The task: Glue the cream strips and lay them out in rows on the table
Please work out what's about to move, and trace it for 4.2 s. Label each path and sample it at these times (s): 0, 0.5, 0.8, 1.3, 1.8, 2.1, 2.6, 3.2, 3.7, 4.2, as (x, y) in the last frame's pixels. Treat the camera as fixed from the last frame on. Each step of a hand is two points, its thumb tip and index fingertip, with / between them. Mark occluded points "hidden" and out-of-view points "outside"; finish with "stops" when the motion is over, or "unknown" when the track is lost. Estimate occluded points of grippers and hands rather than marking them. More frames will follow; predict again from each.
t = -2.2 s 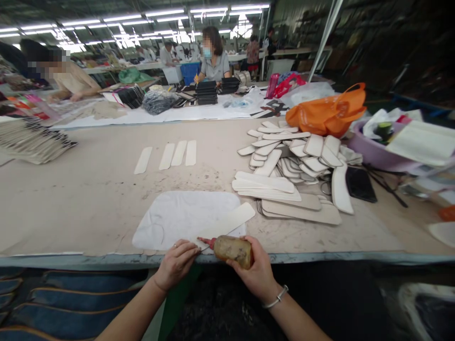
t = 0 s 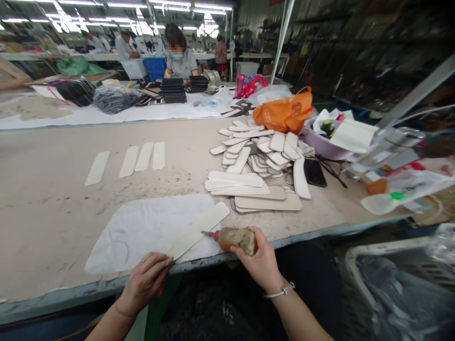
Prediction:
glue bottle with red nozzle: (235, 240) (220, 249) (240, 232) (251, 222) (239, 240) (257, 226) (269, 226) (261, 225) (259, 222) (259, 221)
cream strip: (197, 232) (196, 232) (196, 232) (193, 233) (195, 231) (195, 231) (169, 197) (160, 133) (174, 156) (175, 153)
left hand: (166, 266)/(173, 262) (168, 266)/(174, 261) (169, 266)/(175, 260) (169, 266)/(175, 261) (168, 266)/(174, 261) (168, 266)/(174, 260) (132, 201)/(127, 200) (166, 145)/(165, 145) (180, 169)/(179, 171) (193, 163)/(191, 163)
right hand: (235, 247)/(245, 231) (221, 262)/(230, 238) (239, 241)/(249, 225) (248, 228)/(261, 216) (238, 250)/(248, 231) (254, 233)/(266, 220) (272, 230)/(276, 220) (266, 227)/(266, 218) (266, 224)/(266, 215) (268, 224)/(265, 215)

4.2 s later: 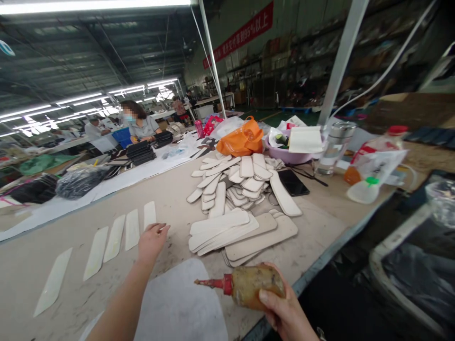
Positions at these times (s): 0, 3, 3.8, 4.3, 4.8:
glue bottle with red nozzle: (255, 286) outside outside (263, 302) outside
cream strip: (220, 223) outside (196, 337) stops
left hand: (168, 226)/(167, 226) outside outside outside outside
right hand: (263, 292)/(259, 269) outside/(237, 314) outside/(228, 331) (263, 313)/(272, 287) outside

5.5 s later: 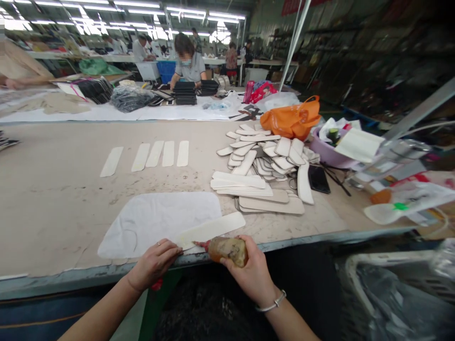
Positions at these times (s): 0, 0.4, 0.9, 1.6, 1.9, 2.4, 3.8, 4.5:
glue bottle with red nozzle: (226, 250) (267, 237) (232, 246) (245, 246) (273, 235) (276, 235) (274, 227) (272, 225)
cream strip: (208, 231) (209, 232) (209, 231) (209, 231) (206, 231) (207, 231) (206, 146) (199, 157)
left hand: (176, 255)/(183, 252) (176, 254)/(183, 252) (179, 254)/(185, 252) (180, 255)/(186, 252) (179, 255)/(185, 252) (179, 255)/(186, 252) (200, 142)/(197, 143) (202, 170)/(201, 172)
right hand: (226, 260)/(235, 240) (265, 242)/(277, 232) (232, 258)/(242, 237) (243, 257)/(254, 238) (271, 240)/(282, 230) (274, 241)/(285, 230) (282, 227)/(276, 222) (279, 225)/(274, 220)

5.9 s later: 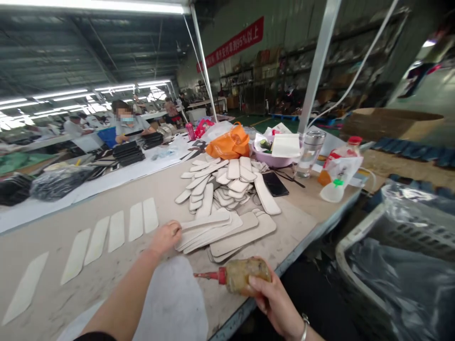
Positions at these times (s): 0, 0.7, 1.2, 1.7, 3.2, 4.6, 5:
glue bottle with red nozzle: (245, 276) (233, 297) outside outside outside (241, 295) (248, 295)
cream strip: (203, 222) (184, 313) (174, 331) (171, 332) (170, 336) (174, 335) (174, 334)
left hand: (178, 230)/(180, 232) outside outside outside outside outside outside
right hand: (251, 277)/(250, 265) (235, 302)/(238, 278) outside/(206, 320) outside outside (239, 305)/(251, 278) (246, 305)/(256, 279)

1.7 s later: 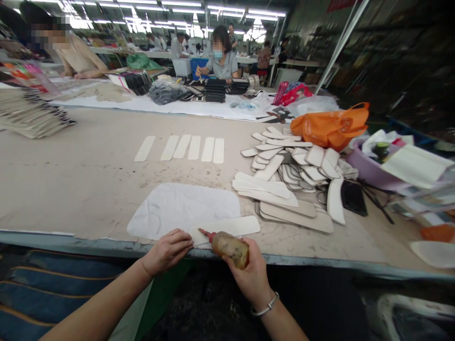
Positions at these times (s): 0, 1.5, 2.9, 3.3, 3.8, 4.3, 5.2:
glue bottle with red nozzle: (229, 248) (230, 259) (289, 248) (295, 252) (290, 249) (320, 250) (308, 243)
cream strip: (225, 228) (225, 230) (226, 231) (226, 230) (227, 231) (221, 188) (244, 159)
left hand: (188, 248)/(196, 246) (188, 248)/(195, 246) (190, 248)/(195, 244) (189, 248)/(196, 245) (194, 247)/(198, 244) (196, 168)/(190, 170) (240, 175)/(235, 175)
right hand: (228, 257)/(239, 242) (231, 269)/(241, 250) (287, 251)/(302, 245) (292, 256)/(307, 249) (289, 255)/(303, 246) (326, 253)/(324, 248) (321, 246)/(308, 239)

